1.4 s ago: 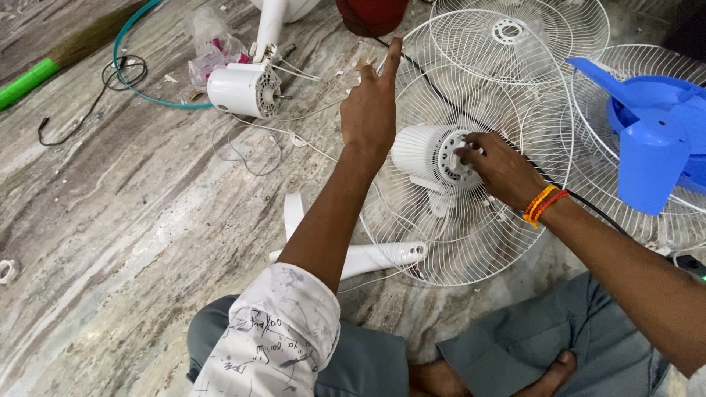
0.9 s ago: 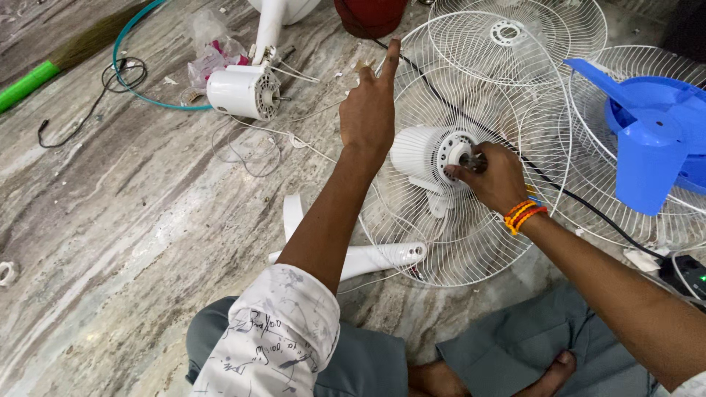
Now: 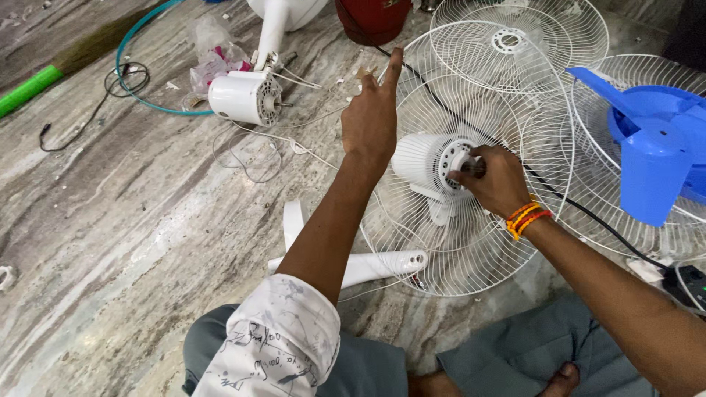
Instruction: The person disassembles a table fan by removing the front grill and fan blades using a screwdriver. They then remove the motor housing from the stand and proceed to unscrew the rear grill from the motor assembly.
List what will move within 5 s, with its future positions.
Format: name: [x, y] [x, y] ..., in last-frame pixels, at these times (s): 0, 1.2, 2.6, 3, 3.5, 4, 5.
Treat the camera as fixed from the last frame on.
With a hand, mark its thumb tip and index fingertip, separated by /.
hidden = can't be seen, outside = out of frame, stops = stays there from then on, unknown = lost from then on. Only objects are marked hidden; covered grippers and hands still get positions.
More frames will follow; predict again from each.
right hand: [450, 178]/[472, 160] [465, 186]/[461, 159] [466, 180]/[475, 156] [457, 179]/[473, 156] [458, 182]/[484, 152] [452, 179]/[480, 173] [463, 184]/[465, 160]

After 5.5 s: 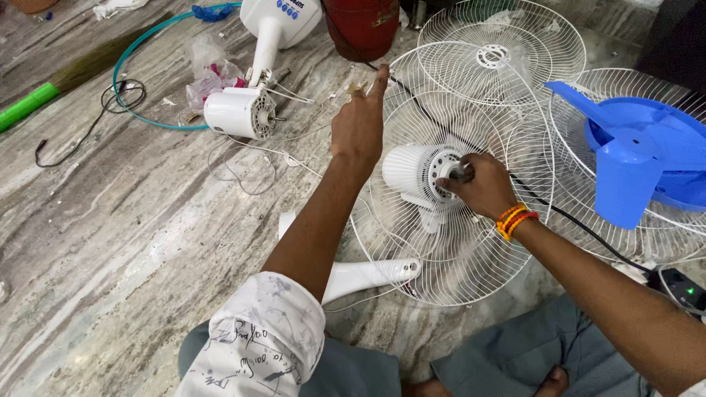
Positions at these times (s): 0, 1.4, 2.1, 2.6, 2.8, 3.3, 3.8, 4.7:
white wire rear fan grill: [449, 173] [453, 172] [455, 174] [454, 173] [453, 173] [458, 195] [466, 202] [439, 167]
white plastic lock nut: [451, 174] [454, 174] [470, 178] [477, 176] [477, 176] [486, 175] [511, 185] [568, 189]
white fan motor housing: [416, 172] [416, 172] [416, 172] [416, 172] [416, 172] [428, 182] [443, 184] [466, 182]
left hand: [356, 129]/[381, 64] [364, 132]/[381, 68] [371, 137]/[363, 83] [370, 103]/[357, 139] [364, 105]/[350, 138] [376, 125]/[360, 158] [383, 141]/[369, 170] [311, 148]/[324, 173]
right hand: [439, 185]/[463, 179] [440, 187]/[464, 179] [464, 196]/[474, 167] [468, 191]/[474, 165] [469, 192]/[475, 163] [478, 190]/[494, 162] [502, 198]/[516, 163] [557, 181]/[561, 181]

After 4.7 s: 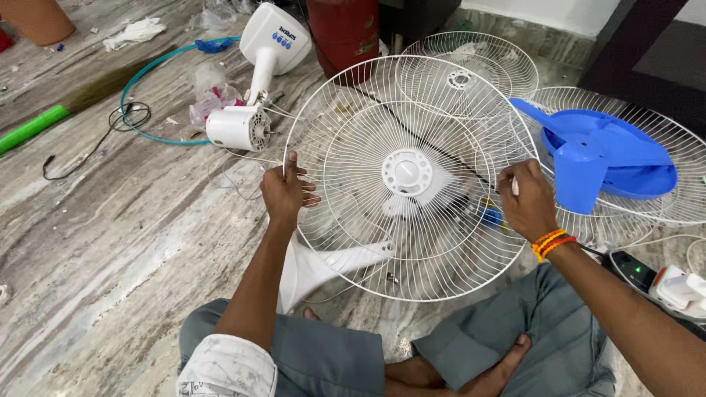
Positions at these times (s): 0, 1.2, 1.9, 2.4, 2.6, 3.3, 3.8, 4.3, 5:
white wire rear fan grill: [409, 174] [554, 118] [584, 142] [584, 136] stops
white plastic lock nut: [514, 186] [662, 215] [691, 175] [589, 158] stops
white fan motor housing: [425, 183] [425, 183] [425, 183] [425, 183] [428, 175] [414, 168] [416, 162] [412, 176] [406, 197]
yellow-handled screwdriver: [502, 224] [502, 224] [502, 224] [502, 224] [502, 224] [478, 213] [465, 207] [471, 195] [438, 198]
left hand: [293, 152]/[304, 176] [454, 113]/[436, 110] [516, 152]/[482, 127] [454, 160]/[450, 152] [424, 202]/[408, 168] [417, 218]/[369, 174] [416, 215]/[369, 173] [404, 211]/[374, 190] [402, 219]/[371, 208]
right hand: [501, 178]/[505, 178] [689, 176]/[668, 177] [667, 173]/[699, 159] [582, 170]/[603, 148] [592, 155]/[610, 139] [477, 197]/[477, 193] [471, 213]/[474, 204] [467, 193]/[476, 189] [442, 200]/[444, 191]

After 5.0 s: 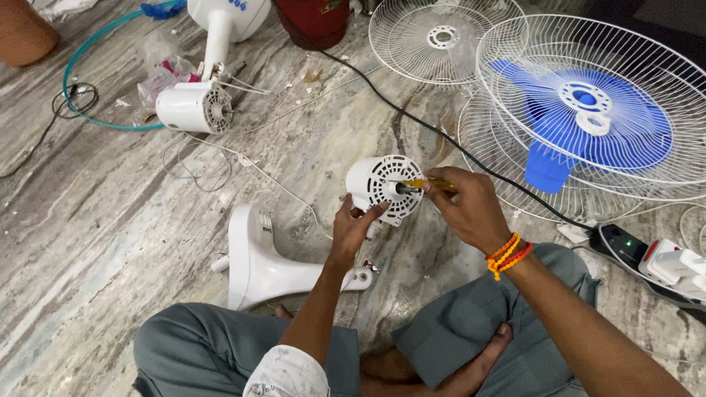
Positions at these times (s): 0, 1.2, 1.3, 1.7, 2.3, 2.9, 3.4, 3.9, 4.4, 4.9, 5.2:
white fan motor housing: [384, 187] [375, 190] [375, 190] [373, 189] [370, 190] [367, 191] [368, 191] [372, 193] stops
yellow-handled screwdriver: [421, 183] [406, 182] [405, 182] [403, 183] [396, 184] [397, 183] [396, 181] [407, 185] [401, 183] [404, 184] [415, 182]
right hand: [425, 187]/[428, 177] [414, 178]/[417, 178] [414, 179]/[415, 179] [412, 179]/[416, 179] [403, 184]/[428, 199] [400, 183]/[416, 191] [403, 183]/[424, 188] [410, 188]/[425, 190] [406, 190]/[415, 192] [415, 192]/[425, 191] [417, 187]/[434, 187]

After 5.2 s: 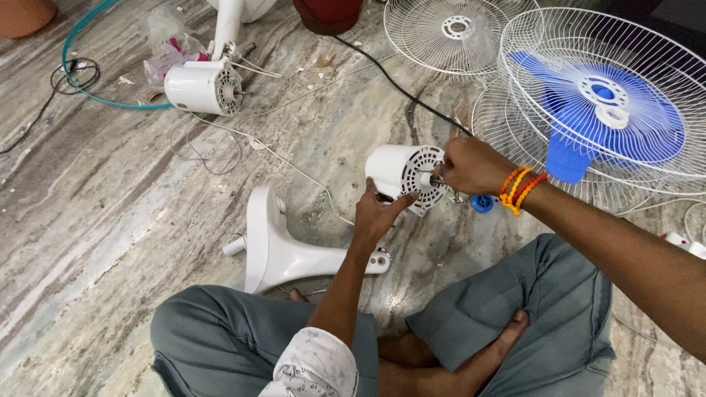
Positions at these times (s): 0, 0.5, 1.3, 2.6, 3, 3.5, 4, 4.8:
right hand: [439, 173]/[455, 174] [443, 178]/[451, 178] [440, 170]/[455, 173] [435, 178]/[439, 166] [433, 175]/[445, 172] [431, 169]/[439, 170] [439, 173]/[433, 165] [435, 174]/[434, 165]

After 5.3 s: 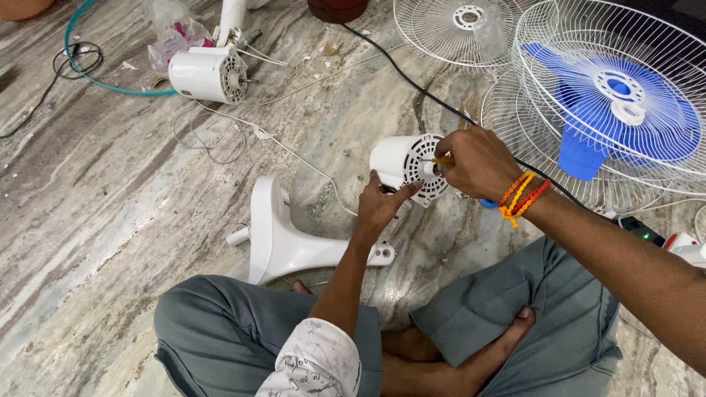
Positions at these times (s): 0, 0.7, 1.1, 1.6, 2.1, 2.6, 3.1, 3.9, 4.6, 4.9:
right hand: [443, 165]/[440, 158] [441, 166]/[445, 160] [438, 164]/[456, 170] [444, 165]/[441, 155] [439, 164]/[445, 161] [442, 165]/[465, 170] [444, 165]/[443, 155] [443, 165]/[455, 164] [441, 162]/[447, 156] [444, 160]/[453, 160]

